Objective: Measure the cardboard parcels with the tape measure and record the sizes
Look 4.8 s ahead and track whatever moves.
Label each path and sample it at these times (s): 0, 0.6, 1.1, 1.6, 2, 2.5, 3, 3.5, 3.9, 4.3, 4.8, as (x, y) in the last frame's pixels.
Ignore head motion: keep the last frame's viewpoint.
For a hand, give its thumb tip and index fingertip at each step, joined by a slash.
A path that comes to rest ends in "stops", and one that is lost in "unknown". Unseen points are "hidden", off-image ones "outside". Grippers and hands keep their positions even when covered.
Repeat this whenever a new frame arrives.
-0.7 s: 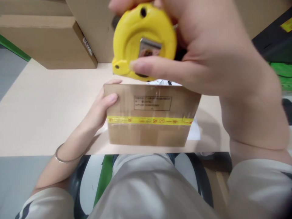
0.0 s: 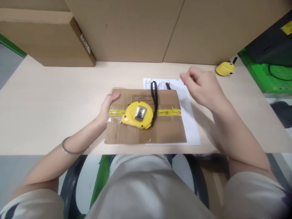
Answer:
small cardboard parcel with yellow tape: (145, 116) (141, 117) (138, 118) (139, 118) stops
black pen: (168, 86) (200, 97) (198, 100) (196, 96) (197, 96) (198, 96) (199, 95) (199, 95) (199, 95) (199, 93) (171, 91)
left hand: (119, 92)/(125, 93) (116, 93)/(121, 84) (114, 93)/(123, 87) (114, 93)/(123, 90) (113, 93)/(118, 84) (113, 93)/(116, 84) (114, 94)/(118, 84) (114, 94)/(119, 85) (115, 93)/(120, 85) (113, 94)/(120, 87) (113, 96)/(113, 82)
right hand: (174, 79)/(184, 87) (182, 104)/(188, 104) (168, 108)/(177, 108) (169, 109)/(177, 108) (171, 107)/(178, 108) (172, 107)/(179, 108) (171, 107)/(180, 108) (169, 107)/(179, 108) (172, 107)/(180, 108) (171, 107)/(180, 107) (172, 98)/(186, 102)

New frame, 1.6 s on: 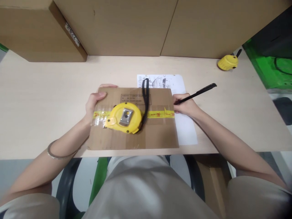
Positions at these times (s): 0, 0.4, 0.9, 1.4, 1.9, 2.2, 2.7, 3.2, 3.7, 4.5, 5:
yellow tape measure with black strap: (125, 118) (125, 118) (125, 118) (125, 118) (125, 118) (125, 118) (125, 118) (125, 118) (126, 119) (182, 99) (102, 111)
black pen: (195, 94) (195, 94) (196, 94) (198, 93) (198, 92) (198, 92) (198, 91) (169, 89) (167, 95) stops
left hand: (105, 92)/(115, 88) (103, 92)/(110, 82) (103, 92)/(108, 81) (105, 93)/(111, 82) (104, 93)/(112, 83) (105, 92)/(112, 83) (104, 93)/(113, 84) (103, 96)/(104, 79) (86, 97)/(109, 98) (102, 107)/(110, 99) (85, 101)/(107, 98)
right hand: (166, 108)/(175, 107) (168, 106)/(176, 107) (170, 106)/(177, 106) (169, 105)/(177, 106) (167, 105)/(177, 107) (169, 105)/(178, 106) (168, 105)/(178, 105) (169, 95)/(184, 100) (119, 134)/(125, 111) (172, 114)/(173, 94) (104, 115)/(80, 106)

